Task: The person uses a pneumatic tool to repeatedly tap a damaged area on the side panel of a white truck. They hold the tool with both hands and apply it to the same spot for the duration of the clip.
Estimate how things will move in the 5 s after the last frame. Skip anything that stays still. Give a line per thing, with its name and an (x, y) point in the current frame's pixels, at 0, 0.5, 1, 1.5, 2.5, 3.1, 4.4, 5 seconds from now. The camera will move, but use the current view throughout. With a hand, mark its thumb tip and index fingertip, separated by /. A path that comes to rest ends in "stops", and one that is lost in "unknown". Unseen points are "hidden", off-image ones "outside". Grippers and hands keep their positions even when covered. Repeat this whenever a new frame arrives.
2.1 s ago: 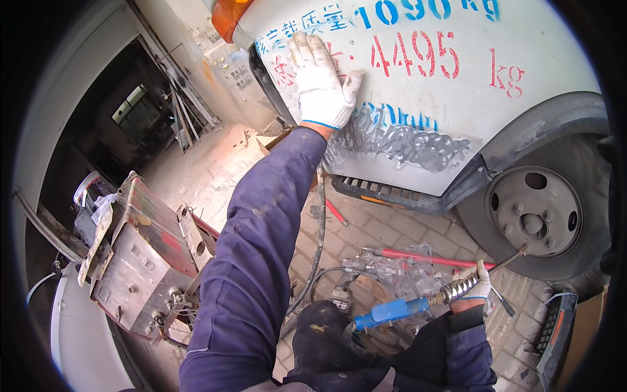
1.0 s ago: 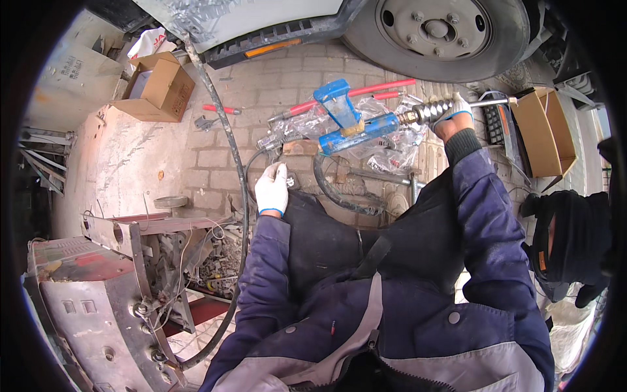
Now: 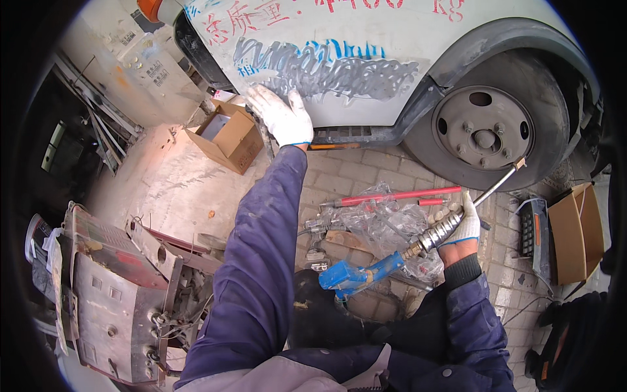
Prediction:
blue-handled dent puller gun with metal rod: (416, 249) (430, 226) (430, 220) (432, 221) (436, 218) (437, 219) (383, 265) (310, 266)
left hand: (294, 90)/(254, 88) (386, 119)/(365, 82) (350, 66)/(303, 43) (389, 126)/(395, 101) (278, 109)/(258, 124) (293, 115)/(266, 123) (336, 310)/(346, 286) (324, 331)/(312, 299)
right hand: (468, 193)/(459, 210) (471, 176)/(466, 190) (468, 171)/(463, 187) (472, 173)/(466, 188) (474, 173)/(470, 187) (474, 173)/(469, 187) (421, 189)/(406, 216) (291, 203)/(291, 223)

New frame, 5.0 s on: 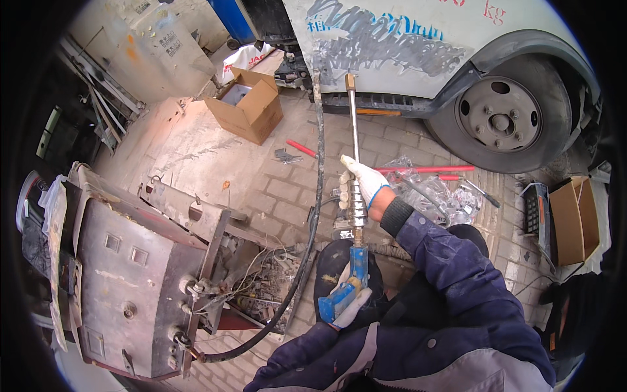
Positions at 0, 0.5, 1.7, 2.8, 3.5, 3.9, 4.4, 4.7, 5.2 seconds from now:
blue-handled dent puller gun with metal rod: (359, 223) (346, 225) (341, 222) (355, 218) (354, 216) (354, 215) (353, 215) (353, 216) (349, 211)
left hand: (367, 294)/(352, 262) (358, 294)/(343, 271) (360, 285)/(337, 261) (387, 279)/(352, 259) (384, 279)/(363, 268) (384, 280)/(368, 269) (382, 281)/(364, 271) (380, 278)/(353, 258) (378, 277)/(351, 254)
right hand: (345, 157)/(344, 178) (329, 170)/(322, 178) (321, 167)/(317, 176) (326, 164)/(330, 180) (327, 164)/(331, 178) (327, 163)/(331, 181) (327, 164)/(330, 180) (326, 165)/(330, 181) (325, 153)/(325, 163)

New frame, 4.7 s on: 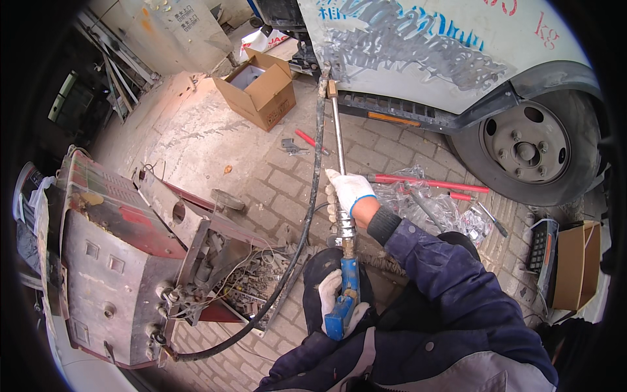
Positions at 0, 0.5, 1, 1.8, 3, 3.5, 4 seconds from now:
blue-handled dent puller gun with metal rod: (347, 233) (344, 226) (349, 230) (332, 234) (345, 226) stops
hammer with metal handle: hidden hidden hidden (423, 271) (377, 115) (381, 112) (388, 108)
left hand: (365, 301)/(340, 278) (364, 297)/(341, 269) (328, 240)/(343, 228) (325, 199)/(346, 202) (348, 209)/(357, 211) stops
right hand: (327, 172)/(329, 191) (326, 160)/(325, 171) (333, 174)/(331, 186) (441, 292)/(446, 295) (364, 119)/(388, 119) (368, 121)/(394, 122) (369, 112)/(395, 112)

